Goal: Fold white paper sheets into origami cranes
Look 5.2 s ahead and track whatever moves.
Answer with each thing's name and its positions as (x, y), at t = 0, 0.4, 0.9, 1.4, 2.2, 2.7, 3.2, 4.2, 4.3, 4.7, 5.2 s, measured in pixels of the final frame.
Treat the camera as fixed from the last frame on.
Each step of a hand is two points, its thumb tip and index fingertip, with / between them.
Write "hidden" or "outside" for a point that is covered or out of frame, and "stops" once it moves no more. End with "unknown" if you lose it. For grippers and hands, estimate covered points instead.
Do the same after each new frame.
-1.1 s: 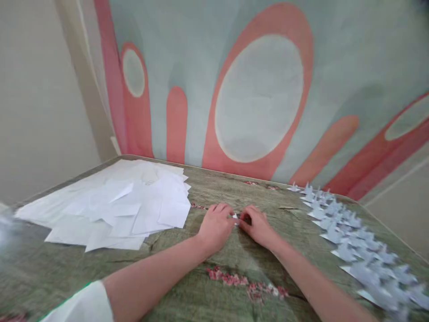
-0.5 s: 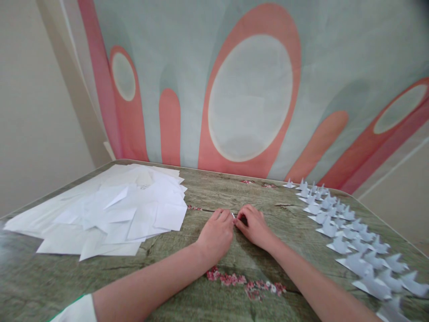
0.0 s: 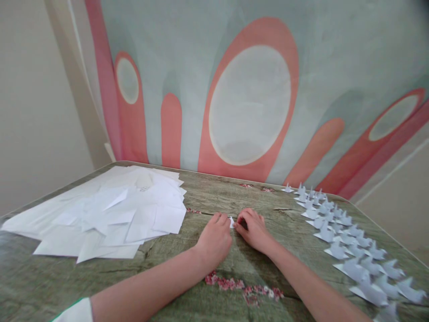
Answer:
left hand: (229, 236)/(228, 232) (228, 236)/(229, 231) (226, 223)/(224, 218) (225, 223)/(226, 221) (225, 227)/(227, 225) (224, 228)/(225, 227) (227, 229)/(227, 228) (231, 228)/(229, 234) stops
right hand: (235, 224)/(238, 225) (233, 224)/(236, 223) (233, 225)/(235, 224) (237, 217)/(235, 222) (231, 228)/(233, 229) (230, 229)/(232, 230) (232, 229)/(233, 231) (233, 224)/(233, 228) stops

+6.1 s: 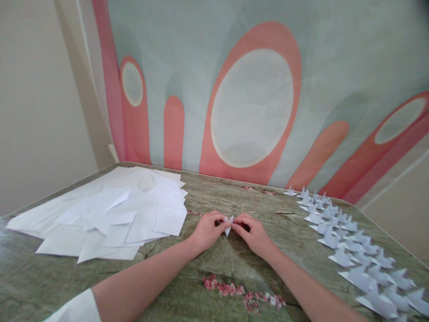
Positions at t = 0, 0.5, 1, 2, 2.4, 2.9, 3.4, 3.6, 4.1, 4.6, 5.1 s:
white origami crane: (229, 226) (229, 226) (231, 224) (231, 227) (232, 226) (239, 223) (234, 217) (234, 220) (236, 224) (234, 225) (234, 227)
left hand: (230, 223)/(229, 229) (230, 224)/(231, 225) (228, 221)/(226, 225) (232, 235)/(230, 226) (226, 234)/(231, 223) (224, 221)/(227, 218) (233, 222)/(231, 226) (234, 225)/(228, 231) (233, 224)/(228, 236) (231, 225)/(227, 237) (229, 219)/(227, 236)
right hand: (233, 225)/(232, 227) (235, 225)/(234, 229) (238, 220)/(236, 225) (240, 227)/(241, 226) (232, 232)/(236, 231) (238, 220)/(241, 226) (237, 220)/(233, 220) (234, 223)/(234, 223) (233, 230)/(234, 228) (234, 231)/(233, 232) (233, 234)/(232, 233)

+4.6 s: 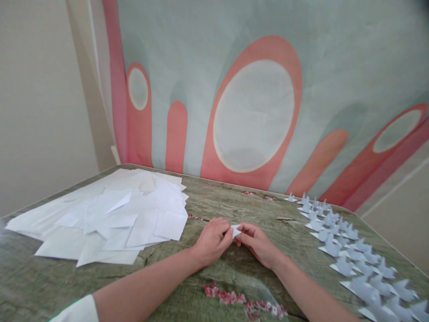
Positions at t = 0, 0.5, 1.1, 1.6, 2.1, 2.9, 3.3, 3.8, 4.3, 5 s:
white origami crane: (236, 231) (236, 233) (237, 229) (238, 226) (236, 234) (236, 235) (236, 232) (269, 199) hidden hidden
left hand: (233, 230)/(228, 242) (231, 224)/(229, 241) (231, 223)/(231, 241) (229, 222)/(230, 235) (228, 230)/(231, 225) (230, 237)/(233, 224) (223, 234)/(231, 220) (223, 232)/(230, 220) (224, 232)/(231, 221) (223, 233)/(232, 224)
right hand: (236, 236)/(235, 237) (235, 240)/(233, 239) (236, 234)/(235, 236) (240, 229)/(241, 232) (238, 236)/(237, 236) (243, 236)/(240, 229) (241, 233)/(242, 237) (270, 202)/(272, 201) (292, 200)/(297, 201) (290, 198)/(296, 198)

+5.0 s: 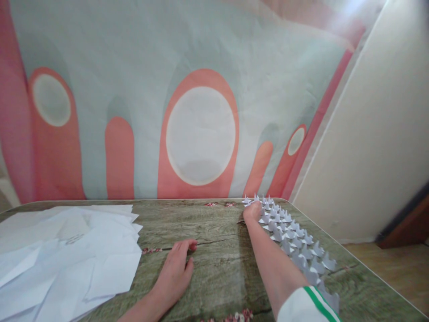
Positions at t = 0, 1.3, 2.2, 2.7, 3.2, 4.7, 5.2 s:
white square paper sheet: (117, 269) (108, 284) (194, 274) (194, 285) (191, 285) (189, 278) (187, 278)
left hand: (188, 261)/(196, 247) (116, 310)/(136, 277) (188, 289)/(195, 288) (190, 287)/(194, 289) (192, 298)/(195, 279) (183, 292)/(194, 281) (182, 289)/(195, 275)
right hand: (246, 203)/(250, 202) (203, 294)/(202, 298) (206, 280)/(204, 286) (205, 281)/(208, 291) (204, 281)/(206, 291) (205, 290)/(198, 287) (204, 285)/(189, 283)

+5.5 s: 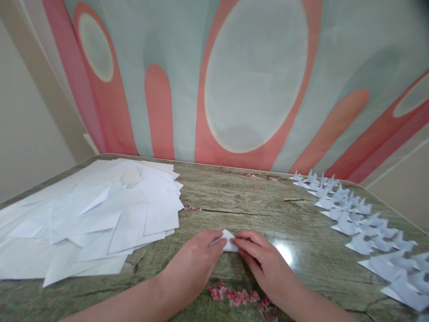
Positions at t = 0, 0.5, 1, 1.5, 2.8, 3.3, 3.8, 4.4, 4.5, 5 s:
left hand: (216, 255)/(229, 245) (211, 257)/(225, 244) (215, 262)/(226, 246) (214, 262)/(225, 246) (215, 262)/(224, 246) (215, 252)/(226, 241) (227, 264)/(226, 243) (227, 269)/(226, 242) stops
right hand: (243, 251)/(227, 242) (244, 251)/(230, 244) (243, 253)/(227, 248) (242, 253)/(225, 249) (239, 258)/(223, 249) (240, 252)/(224, 244) (235, 261)/(224, 249) (236, 263)/(224, 252) (239, 262)/(228, 251) (248, 259)/(235, 249)

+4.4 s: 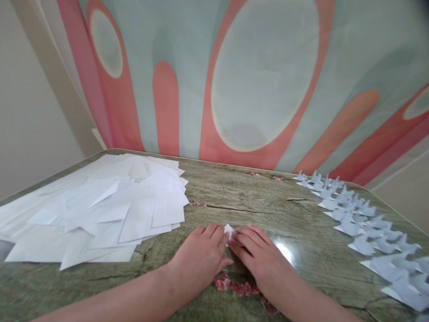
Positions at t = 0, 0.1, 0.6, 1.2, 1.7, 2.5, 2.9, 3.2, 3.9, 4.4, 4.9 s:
left hand: (230, 261)/(230, 236) (229, 261)/(229, 237) (229, 261)/(230, 238) (234, 264)/(232, 243) (214, 269)/(209, 253) (216, 253)/(211, 247) (219, 238)/(223, 233) (220, 233)/(225, 228) (221, 236)/(228, 227) (224, 239)/(233, 220) (220, 232)/(232, 231)
right hand: (239, 256)/(228, 245) (242, 256)/(232, 245) (251, 253)/(239, 243) (241, 260)/(233, 245) (247, 259)/(236, 246) (235, 246)/(232, 225) (241, 239)/(237, 231) (244, 237)/(238, 221) (246, 238)/(235, 224) (246, 242)/(237, 242) (245, 246)/(232, 241)

